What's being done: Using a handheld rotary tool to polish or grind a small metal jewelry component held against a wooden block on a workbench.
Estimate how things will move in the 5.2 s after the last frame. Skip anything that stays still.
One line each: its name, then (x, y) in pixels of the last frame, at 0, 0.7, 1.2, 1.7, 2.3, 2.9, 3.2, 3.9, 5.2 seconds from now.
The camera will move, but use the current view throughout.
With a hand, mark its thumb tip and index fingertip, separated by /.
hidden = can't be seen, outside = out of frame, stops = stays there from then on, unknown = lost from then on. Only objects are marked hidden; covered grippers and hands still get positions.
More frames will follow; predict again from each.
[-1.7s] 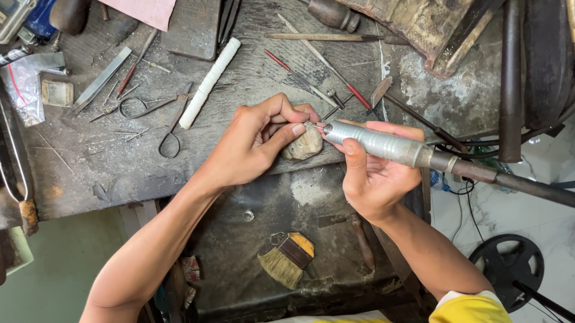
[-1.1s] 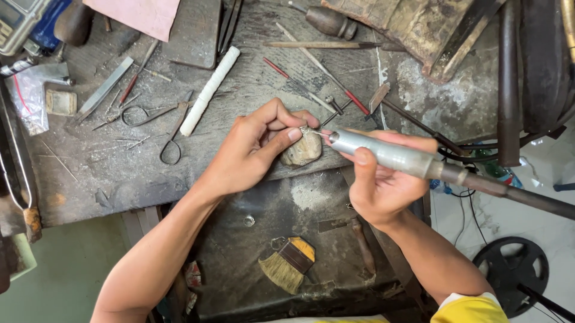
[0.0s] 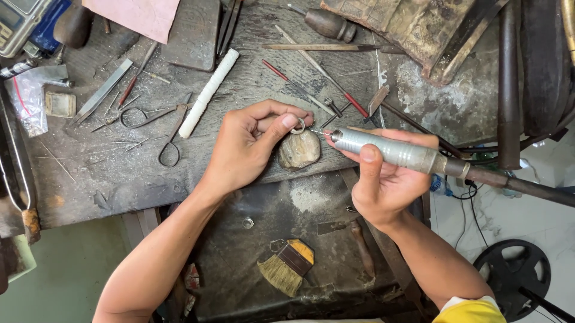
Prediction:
left hand: (296, 116)/(307, 118) (296, 108)/(306, 120) (290, 101)/(303, 117) (304, 126)/(297, 116) (298, 135)/(309, 122) (299, 136)/(300, 135) (301, 136)/(296, 138) (300, 136)/(293, 141) (300, 135)/(304, 121)
right hand: (366, 147)/(389, 133) (364, 147)/(385, 134) (365, 147)/(385, 134) (367, 145)/(386, 133) (366, 148)/(385, 137) (360, 149)/(381, 138) (356, 151)/(379, 138) (347, 147)/(368, 135) (376, 149)/(395, 138)

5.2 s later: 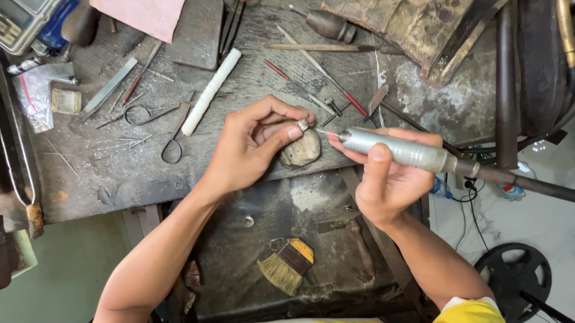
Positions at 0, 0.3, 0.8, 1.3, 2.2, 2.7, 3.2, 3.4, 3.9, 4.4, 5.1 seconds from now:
silver rotary tool handpiece: (394, 150) (386, 175) (361, 189) (375, 185) (374, 184) (374, 183) (375, 182) (376, 181) (399, 149) (394, 141) (384, 149)
silver ring being polished: (303, 125) (305, 133) (307, 153) (308, 153) (310, 154) (310, 156) (303, 161) (300, 160) (281, 126) (271, 124) (271, 124)
white wax stick: (211, 92) (211, 92) (211, 92) (211, 92) (211, 92) (211, 92) (211, 92) (211, 92) (211, 92) (211, 92) (285, 147)
left hand: (301, 132)/(304, 119) (302, 136)/(305, 124) (299, 146)/(294, 153) (299, 147)/(316, 138) (303, 161)/(317, 145) (300, 162)/(316, 145) (306, 173)/(307, 154) (304, 183)/(294, 163) (291, 137)/(281, 119) (281, 126)/(278, 104) (288, 146)/(292, 128)
right hand: (375, 145)/(393, 135) (363, 174)/(386, 155) (344, 194)/(362, 172) (360, 192)/(376, 169) (360, 191)/(377, 169) (361, 192)/(379, 168) (359, 187)/(378, 165) (362, 186)/(380, 163) (387, 150)/(399, 135) (385, 140)/(394, 128) (371, 151)/(382, 136)

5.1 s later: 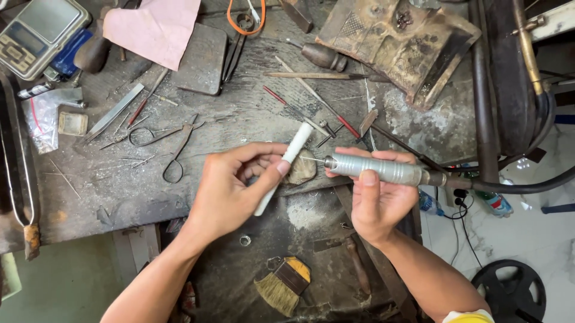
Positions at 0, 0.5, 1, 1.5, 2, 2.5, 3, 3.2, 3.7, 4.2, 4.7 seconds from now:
silver rotary tool handpiece: (375, 170) (378, 165) (378, 156) (370, 167) (366, 167) stops
silver ring being polished: (269, 147) (269, 147) (291, 148) (299, 151) stops
white wax stick: (283, 168) (250, 132) (210, 117) stops
left hand: (286, 166)/(289, 150) (250, 139)/(249, 122) (288, 153)/(301, 134) (291, 155)/(299, 149) (292, 152)/(285, 158) stops
right hand: (362, 171)/(372, 157) (367, 168)/(378, 153) (373, 160)/(383, 145) (356, 168)/(377, 155) (350, 166)/(375, 157) (351, 165)/(374, 157) (349, 165)/(372, 156) (346, 166)/(371, 156) (341, 164)/(363, 152) stops

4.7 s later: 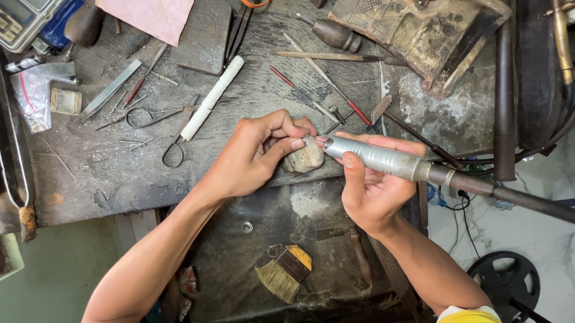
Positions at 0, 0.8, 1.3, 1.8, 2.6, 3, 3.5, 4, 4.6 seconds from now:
silver rotary tool handpiece: (374, 157) (375, 158) (379, 160) (375, 163) (374, 163) (374, 163) (388, 168) (379, 165) (373, 165)
right hand: (348, 155)/(373, 141) (350, 157)/(376, 144) (357, 157)/(379, 143) (355, 159)/(380, 150) (346, 158)/(366, 144) (345, 157)/(364, 142) (366, 165)/(384, 148) (360, 164)/(376, 142) (354, 165)/(370, 149)

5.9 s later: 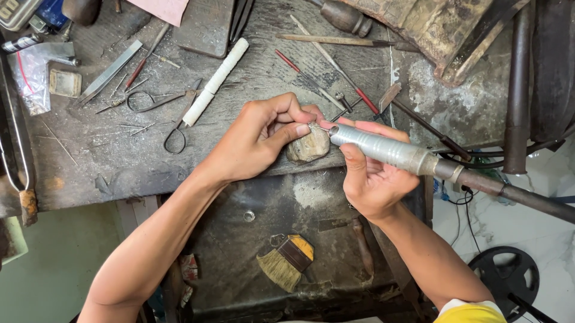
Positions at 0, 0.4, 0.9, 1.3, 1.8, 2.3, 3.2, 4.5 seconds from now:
silver ring being polished: (313, 126) (312, 125) (311, 121) (311, 125) (312, 125) (312, 125) (310, 119) (304, 116)
left hand: (307, 126)/(302, 130) (308, 126)/(305, 130) (306, 121)/(309, 122) (307, 126)/(307, 128) (307, 126)/(304, 131) (308, 124)/(301, 129) (304, 118)/(309, 110) (302, 106)/(314, 105)
right hand: (345, 141)/(363, 126) (342, 141)/(360, 125) (353, 144)/(367, 130) (351, 143)/(367, 131) (338, 149)/(356, 131) (340, 146)/(358, 126) (353, 153)/(370, 135) (359, 151)/(375, 134)

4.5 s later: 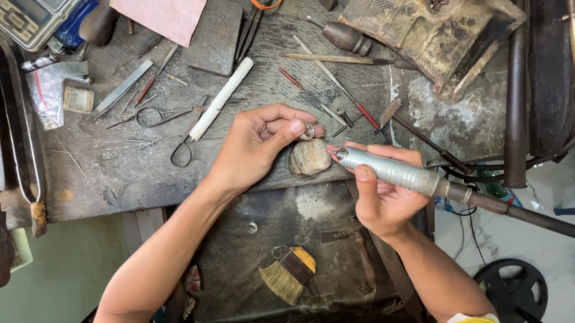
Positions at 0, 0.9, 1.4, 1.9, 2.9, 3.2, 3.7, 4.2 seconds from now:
silver rotary tool handpiece: (387, 170) (386, 169) (392, 170) (392, 168) (392, 170) (393, 172) (398, 173) (402, 167)
silver ring being polished: (306, 132) (306, 132) (306, 126) (293, 120) (288, 125) stops
white wax stick: (221, 99) (221, 99) (221, 99) (221, 99) (235, 90) (298, 142) (309, 153) (242, 112)
left hand: (304, 123)/(315, 122) (303, 127)/(310, 122) (305, 136)/(309, 107) (291, 130)/(285, 89) (231, 95)/(230, 84) (295, 150)/(299, 127) (307, 160)/(313, 145) (272, 138)/(300, 111)
right hand: (359, 167)/(375, 150) (357, 168)/(371, 149) (361, 168)/(376, 150) (364, 167)/(376, 151) (360, 170)/(376, 151) (363, 174)/(377, 154) (366, 171)/(381, 154) (375, 166)/(387, 148)

